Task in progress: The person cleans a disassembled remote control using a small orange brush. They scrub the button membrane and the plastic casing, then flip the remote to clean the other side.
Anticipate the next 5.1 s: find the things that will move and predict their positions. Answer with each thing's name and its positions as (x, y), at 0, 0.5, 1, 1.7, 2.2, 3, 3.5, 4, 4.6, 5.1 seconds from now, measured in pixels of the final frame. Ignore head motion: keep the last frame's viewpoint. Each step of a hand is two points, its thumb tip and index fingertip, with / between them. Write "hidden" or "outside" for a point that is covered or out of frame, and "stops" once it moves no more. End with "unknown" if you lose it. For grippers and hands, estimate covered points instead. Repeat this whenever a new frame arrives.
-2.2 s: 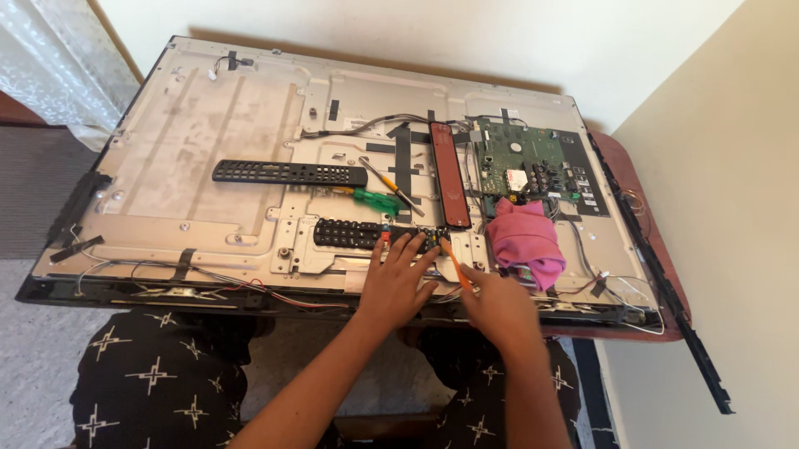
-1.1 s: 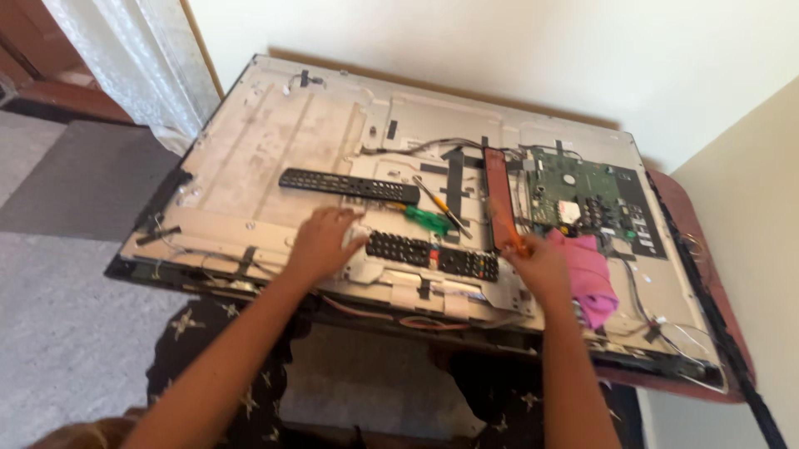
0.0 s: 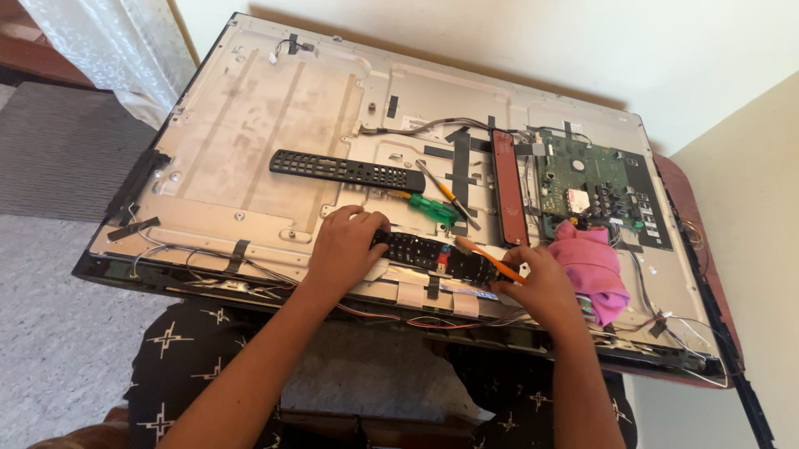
orange toothbrush: (493, 262) (499, 262) (486, 237) (470, 247) (449, 261) (431, 263) (355, 272) (396, 251) (488, 280) (426, 266)
black rubber button membrane: (438, 257) (445, 256) (437, 256) (437, 257) (449, 262) (452, 259) (426, 252) (404, 245) (502, 283) (455, 257)
left hand: (387, 249)/(384, 230) (377, 241)/(386, 250) (389, 266)/(387, 231) stops
right hand: (495, 288)/(511, 261) (525, 266)/(515, 255) (503, 264)/(501, 244) (490, 273)/(486, 243) (470, 282)/(454, 256) (460, 285)/(441, 263) (378, 286)/(372, 277) (416, 270)/(398, 253) (505, 307)/(494, 279) (459, 284)/(443, 259)

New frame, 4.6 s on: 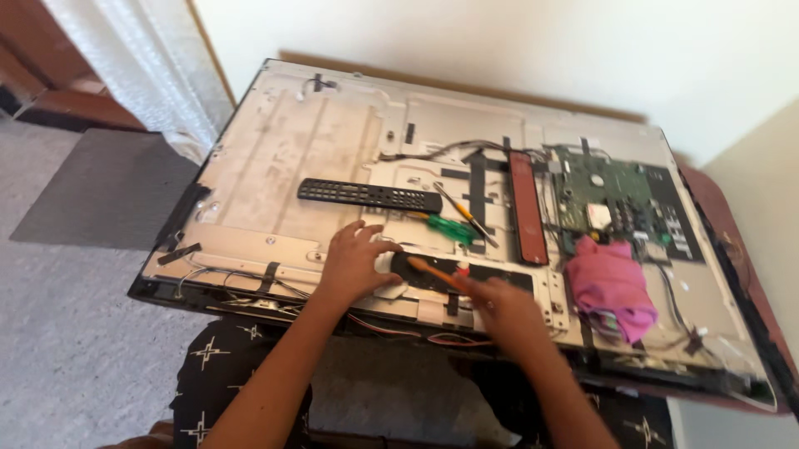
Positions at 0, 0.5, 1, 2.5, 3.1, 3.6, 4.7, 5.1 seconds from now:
orange toothbrush: (447, 278) (384, 286) (385, 270) (406, 270) (425, 263) (436, 259) (434, 264) (432, 257)
black rubber button membrane: (462, 276) (412, 266) (408, 269) (409, 269) (407, 270) (406, 265) stops
left hand: (396, 283)/(395, 249) (354, 292)/(344, 259) (352, 297)/(341, 262) (358, 297)/(345, 258) (361, 293)/(351, 262) (360, 289)/(350, 256) stops
right hand: (470, 297)/(452, 275) (420, 292)/(398, 274) (416, 288)/(397, 270) (427, 283)/(410, 266) (450, 269)/(435, 256) (459, 262)/(445, 252) (461, 269)/(443, 256) (467, 259)/(443, 251)

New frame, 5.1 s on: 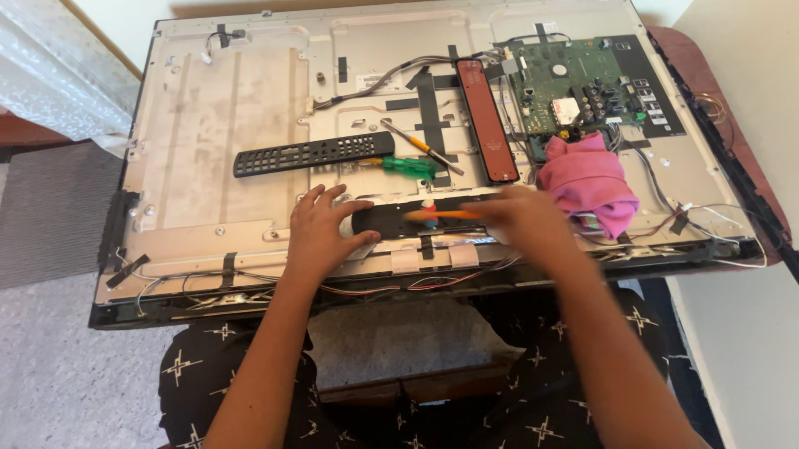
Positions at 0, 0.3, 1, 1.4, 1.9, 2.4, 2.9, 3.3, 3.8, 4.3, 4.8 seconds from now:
orange toothbrush: (454, 215) (434, 219) (445, 219) (434, 221) (434, 217) (460, 209) (472, 209) (486, 218) (479, 208) (480, 215) (482, 209)
left hand: (377, 239)/(368, 205) (377, 239)/(368, 205) (368, 241)/(360, 202) (403, 236)/(394, 201) stops
right hand: (493, 219)/(466, 208) (466, 229)/(447, 216) (475, 233)/(458, 212) (463, 231)/(445, 213) (470, 231)/(447, 214) (493, 222)/(470, 207) (503, 228)/(486, 211) (508, 228)/(490, 209) (506, 218)/(487, 205) stops

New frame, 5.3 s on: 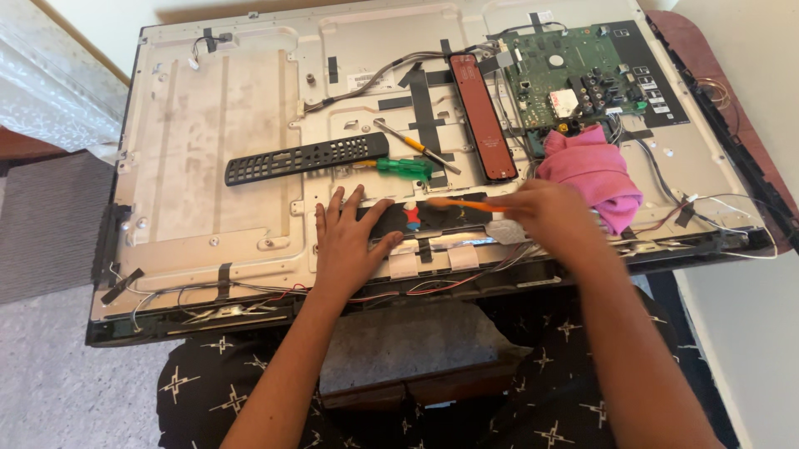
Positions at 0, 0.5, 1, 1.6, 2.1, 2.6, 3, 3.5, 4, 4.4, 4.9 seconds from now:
orange toothbrush: (476, 205) (483, 191) (498, 208) (502, 198) (497, 206) (493, 201) (512, 202) (523, 203) (503, 212) (518, 211) (509, 207)
left hand: (401, 236)/(389, 203) (402, 237)/(389, 203) (405, 240)/(391, 204) (406, 239)/(393, 196) (427, 260)/(411, 207) stops
right hand: (503, 217)/(482, 201) (517, 210)/(495, 194) (526, 222)/(507, 203) (528, 213)/(514, 195) (525, 219)/(510, 202) (517, 218)/(506, 202) (534, 220)/(521, 200) (546, 217)/(534, 198) (527, 223)/(515, 209) (546, 219)/(533, 206) (531, 219)/(521, 203)

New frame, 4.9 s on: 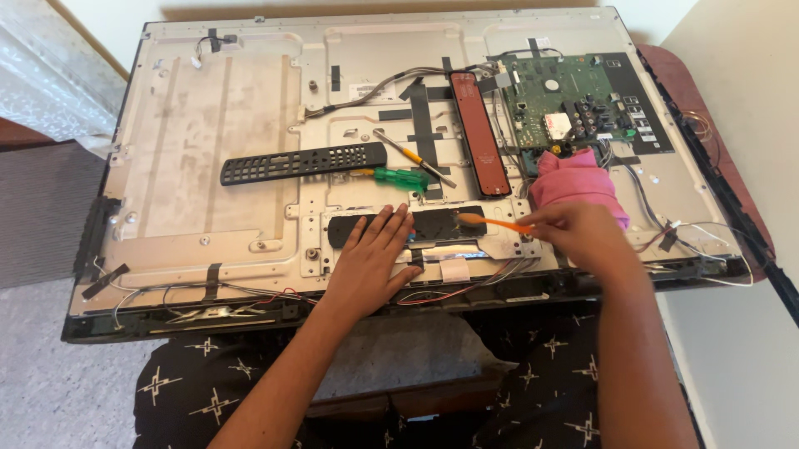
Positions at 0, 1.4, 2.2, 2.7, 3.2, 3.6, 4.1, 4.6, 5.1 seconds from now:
orange toothbrush: (503, 223) (455, 213) (464, 217) (385, 242) (386, 244) (377, 253) (375, 237) (375, 242) (354, 265)
left hand: (418, 269)/(408, 217) (336, 240)/(318, 208) (320, 243)/(335, 230) (348, 256)/(340, 224) (351, 257)/(338, 223) (350, 262)/(339, 223) (348, 262)/(336, 224) (342, 260)/(334, 226) (340, 260)/(334, 224)
right hand: (524, 235)/(515, 220) (464, 232)/(469, 198) (481, 230)/(483, 213) (429, 246)/(404, 236) (423, 250)/(408, 242) (413, 255)/(393, 245) (405, 253)/(385, 242) (409, 264)/(391, 246) (381, 306)/(368, 273)

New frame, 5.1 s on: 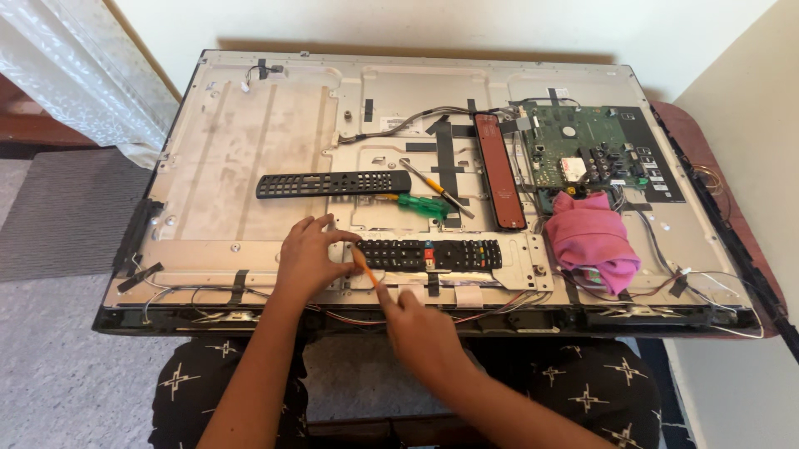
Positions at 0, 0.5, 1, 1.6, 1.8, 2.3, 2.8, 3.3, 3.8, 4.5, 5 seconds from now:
orange toothbrush: (372, 278) (377, 286) (383, 274) (387, 267) (387, 273) (394, 282) (396, 266) (403, 265) (430, 253) (405, 277) (410, 264)
left hand: (358, 272)/(356, 238) (360, 273)/(358, 231) (373, 272)/(366, 236) (375, 274)/(366, 238) (375, 274)/(366, 236) (375, 274)/(367, 238) (375, 276)/(367, 239) (387, 279)/(383, 239) stops
right hand: (393, 320)/(384, 287) (398, 320)/(388, 291) (402, 310)/(392, 280) (404, 308)/(397, 277) (406, 311)/(398, 278) (412, 316)/(404, 283) (414, 305)/(408, 273) (423, 300)/(415, 272) (444, 287)/(437, 260) (428, 304)/(414, 280) (427, 300)/(419, 270)

